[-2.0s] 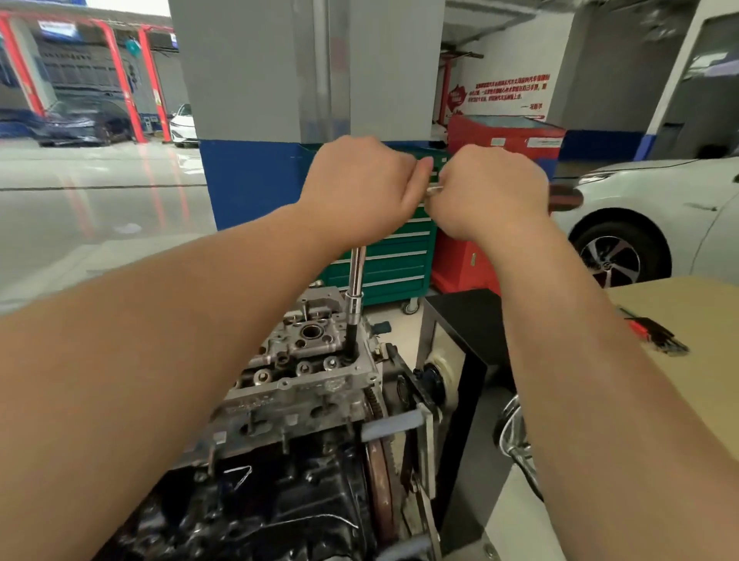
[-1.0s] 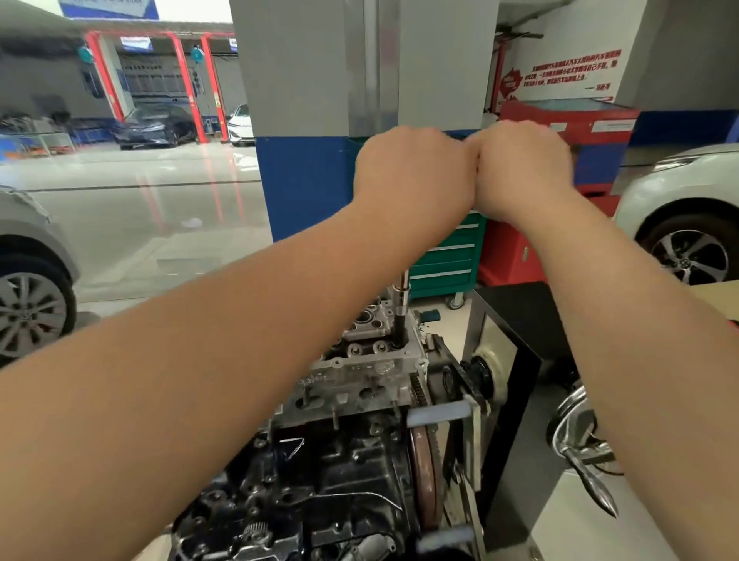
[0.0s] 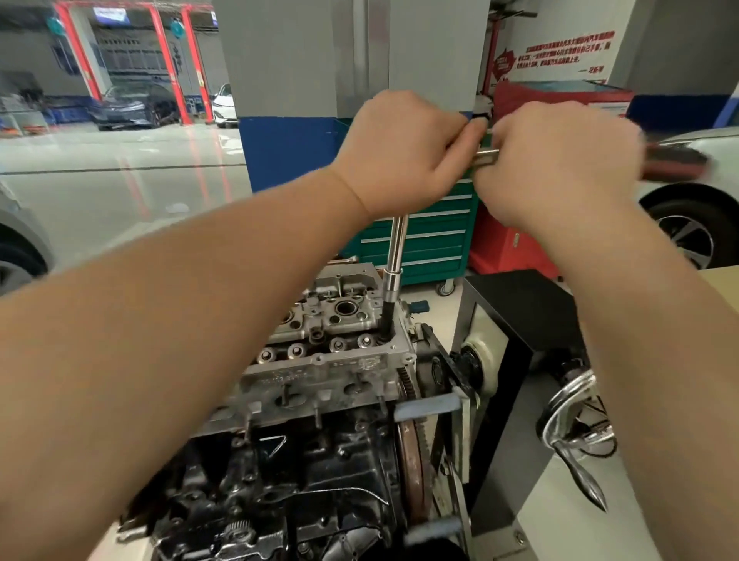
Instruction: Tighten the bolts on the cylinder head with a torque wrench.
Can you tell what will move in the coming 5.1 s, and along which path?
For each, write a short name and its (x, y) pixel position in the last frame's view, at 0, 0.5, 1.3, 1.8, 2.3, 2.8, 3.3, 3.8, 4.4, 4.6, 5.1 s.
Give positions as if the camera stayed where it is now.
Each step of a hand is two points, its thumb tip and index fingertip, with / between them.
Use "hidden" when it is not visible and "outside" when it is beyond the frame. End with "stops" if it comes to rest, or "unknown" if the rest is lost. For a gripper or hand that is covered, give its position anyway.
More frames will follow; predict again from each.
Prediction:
ratchet wrench with red and black grip: (543, 157) (490, 155) (422, 151) (496, 158) (418, 150) (479, 150) (411, 140) (474, 149) (492, 91) (549, 52) (530, 287)
chrome extension bar with black socket bit: (395, 257) (385, 269) (393, 245) (390, 254) (382, 246) (384, 259) (387, 252) (395, 254) (381, 251) (392, 251) (388, 250)
left hand: (478, 121)/(439, 165) (408, 138)/(413, 161) (437, 203)/(417, 197) (431, 216)/(403, 246) (412, 193)/(399, 250) (410, 214)/(389, 259) (414, 211)/(401, 257) (425, 215)/(403, 258) (413, 213)/(397, 254) (422, 212)/(404, 256) (419, 212)/(399, 250)
right hand: (497, 148)/(509, 151) (455, 133)/(451, 159) (402, 159)/(412, 170) (452, 162)/(492, 158) (366, 160)/(377, 149) (353, 145)/(405, 155) (343, 154)/(385, 174) (375, 117)/(409, 180) (408, 41)/(397, 77) outside/(437, 61) (498, 278)/(492, 261)

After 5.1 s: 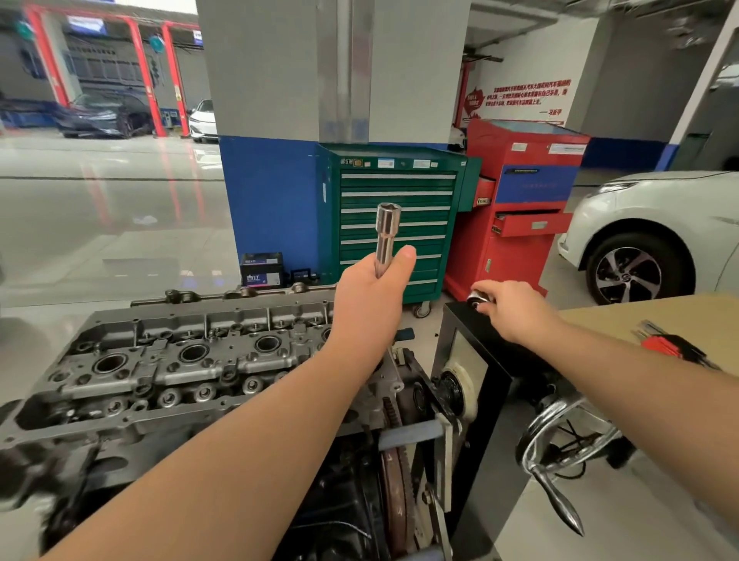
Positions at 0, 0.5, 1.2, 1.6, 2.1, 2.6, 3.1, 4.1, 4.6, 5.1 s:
ratchet wrench with red and black grip: (508, 315) (507, 328) (541, 349) stops
chrome extension bar with black socket bit: (380, 280) (377, 279) (314, 231) (302, 273) (291, 266) (300, 270) (296, 275) (310, 277) (306, 275) (295, 282)
left hand: (411, 245)/(390, 280) (406, 244)/(391, 280) (349, 185)/(327, 238) (334, 231)/(306, 284) (322, 225)/(296, 274) (317, 227)/(303, 220) (316, 256)/(312, 240) (302, 166)/(313, 216) (300, 168)/(318, 212) (323, 179)/(298, 214)
right hand: (478, 305)/(472, 289) (480, 315)/(468, 295) (321, 318)/(322, 329) (305, 348)/(317, 359) (299, 339)/(315, 352) (288, 345)/(310, 349) (288, 338)/(283, 331) (306, 327)/(294, 320) (308, 316)/(294, 307) (279, 318)/(305, 319)

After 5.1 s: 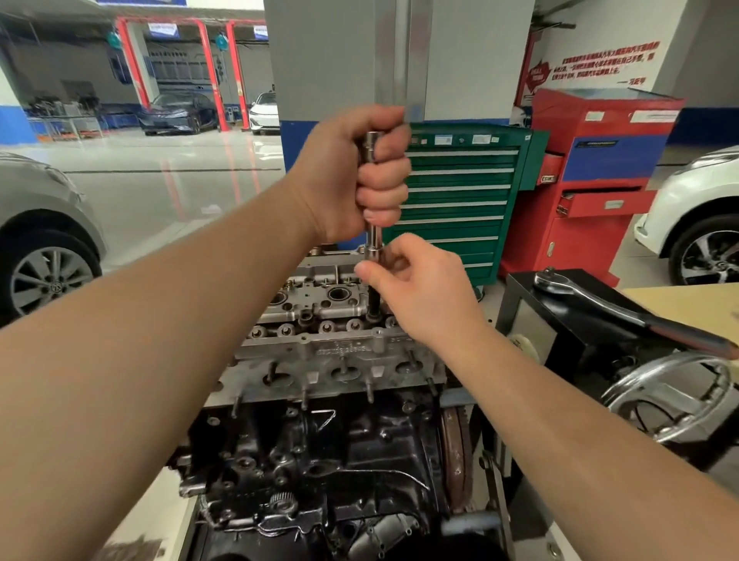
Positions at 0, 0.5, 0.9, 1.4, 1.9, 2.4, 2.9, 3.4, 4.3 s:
left hand: (404, 122)/(382, 153) (395, 109)/(408, 142) (373, 120)/(385, 154) (413, 118)/(386, 150) (394, 106)/(376, 156) (137, 274)/(124, 277) (96, 326)/(149, 314) (110, 325)/(134, 304) (124, 331)/(143, 370)
right hand: (355, 263)/(378, 267) (400, 272)/(394, 280) (370, 264)/(353, 251) (362, 262)/(382, 254) (355, 264)/(376, 270) (360, 263)/(381, 271) (362, 266)/(382, 273) (355, 266)/(377, 270) (363, 257)/(367, 271)

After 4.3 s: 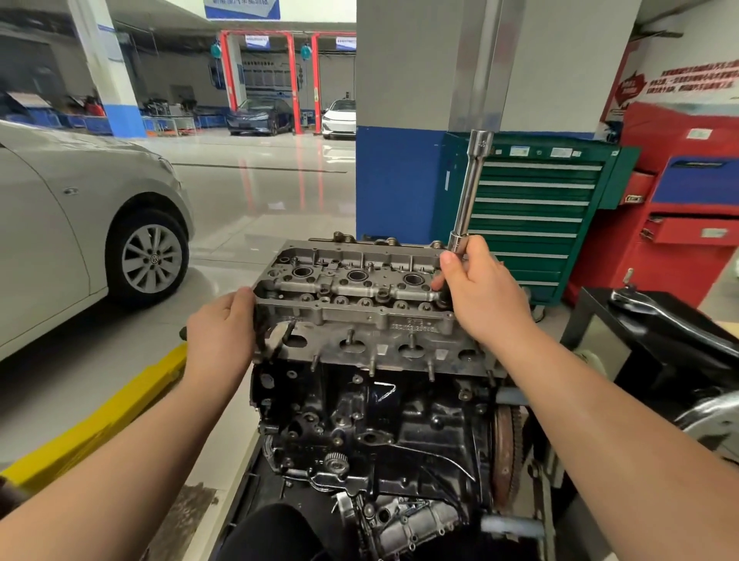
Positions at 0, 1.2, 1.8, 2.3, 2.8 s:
chrome extension bar with black socket bit: (464, 214) (482, 233) (479, 226) (476, 221) (481, 225)
left hand: (242, 288)/(250, 324) (498, 116)/(512, 140) (485, 119)/(498, 154) (501, 126)/(507, 155) (527, 138)/(509, 161)
right hand: (448, 248)/(449, 262) (454, 253)/(448, 253) (477, 262)/(478, 262) (454, 258)/(449, 250) (460, 254)/(447, 248)

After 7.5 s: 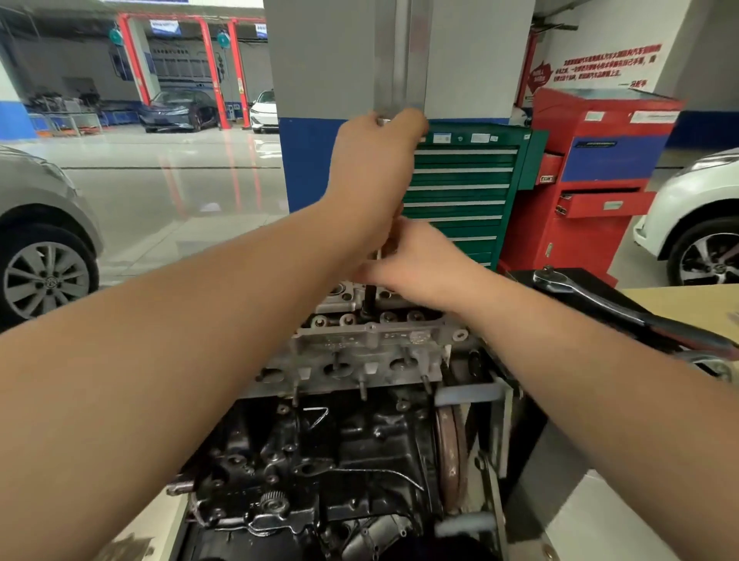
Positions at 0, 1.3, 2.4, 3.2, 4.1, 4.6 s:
ratchet wrench with red and black grip: (629, 313) (558, 199) outside outside outside outside
chrome extension bar with black socket bit: (378, 231) (363, 213) (354, 204) (347, 203) (345, 203) (356, 207)
left hand: (412, 132)/(394, 151) (409, 131)/(384, 157) (412, 145)/(385, 161) (407, 141)/(378, 154) (408, 146)/(373, 159) (414, 150)/(391, 161)
right hand: (356, 258)/(367, 250) (492, 119)/(493, 175) (329, 54)/(415, 104) (331, 51)/(410, 113) (332, 49)/(399, 103) (329, 65)/(374, 137)

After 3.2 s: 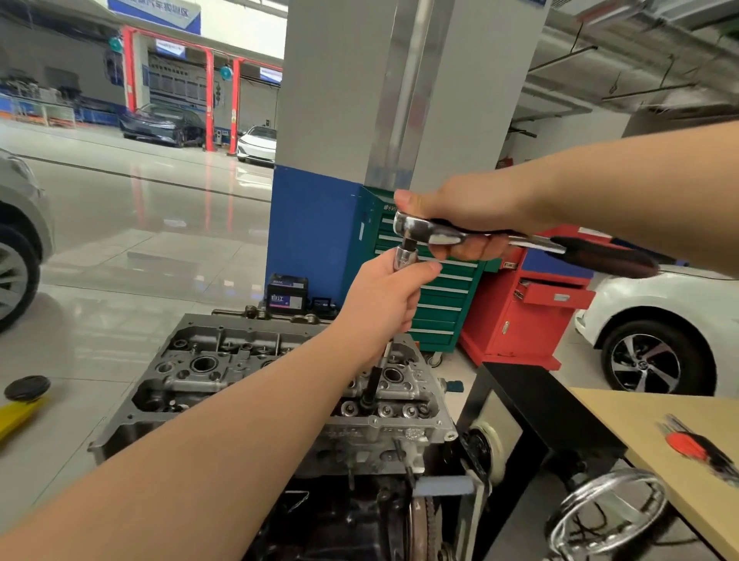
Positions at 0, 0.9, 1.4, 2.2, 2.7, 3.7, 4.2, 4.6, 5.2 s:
ratchet wrench with red and black grip: (525, 241) (478, 222) (513, 235) (500, 244) (496, 246) (522, 251) (563, 289) (587, 261) (731, 303)
chrome extension bar with black socket bit: (388, 326) (387, 326) (394, 329) (395, 328) (390, 328) (408, 331) (413, 336) (416, 330) (482, 341)
left hand: (433, 268)/(411, 278) (434, 274)/(406, 281) (438, 277)/(419, 283) (425, 282)/(404, 288) (421, 282)/(399, 317) (427, 272)/(406, 262) (466, 172)/(434, 209) (543, 222)/(481, 247) (501, 191)/(451, 248)
right hand: (388, 194)/(440, 250) (395, 201)/(439, 249) (391, 214)/(408, 262) (403, 238)/(375, 227) (379, 245)/(396, 245) (444, 246)/(432, 243) (502, 330)/(510, 281) (508, 271)/(529, 233) (726, 278)/(719, 289)

